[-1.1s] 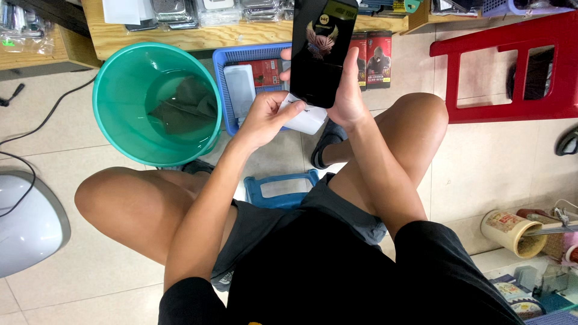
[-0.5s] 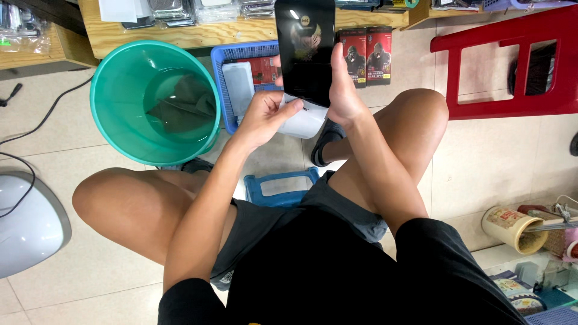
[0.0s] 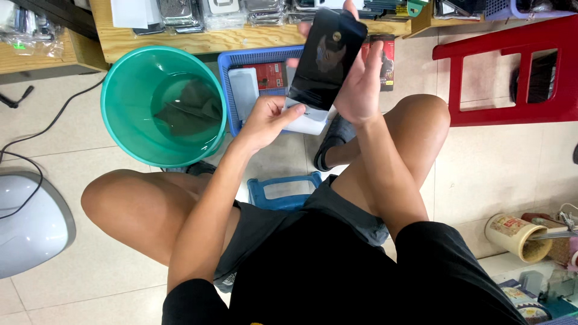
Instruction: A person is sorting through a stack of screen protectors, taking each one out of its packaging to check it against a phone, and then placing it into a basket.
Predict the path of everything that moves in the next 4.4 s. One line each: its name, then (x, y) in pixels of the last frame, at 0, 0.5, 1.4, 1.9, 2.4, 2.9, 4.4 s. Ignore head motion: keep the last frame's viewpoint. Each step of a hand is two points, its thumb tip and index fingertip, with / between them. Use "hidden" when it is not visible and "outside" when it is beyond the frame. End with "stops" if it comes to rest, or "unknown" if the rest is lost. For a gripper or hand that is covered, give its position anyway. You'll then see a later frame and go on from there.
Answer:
black glass screen protector: (327, 60) (302, 81) hidden hidden hidden hidden hidden
white translucent protector sleeve: (306, 116) (295, 122) (284, 121) (285, 104) (286, 90) (281, 65) (242, 89)
left hand: (303, 108)/(287, 124) (295, 98)/(290, 112) (285, 84)/(283, 100) (286, 85)/(283, 65) (280, 82)/(283, 77) (252, 63)/(232, 49) (299, 107)/(298, 100)
right hand: (381, 46)/(347, 4) (330, 51)/(300, 48) (291, 97)/(290, 83) (301, 79)/(304, 64) (303, 72)/(305, 49) (296, 93)/(297, 99) (246, 107)/(252, 106)

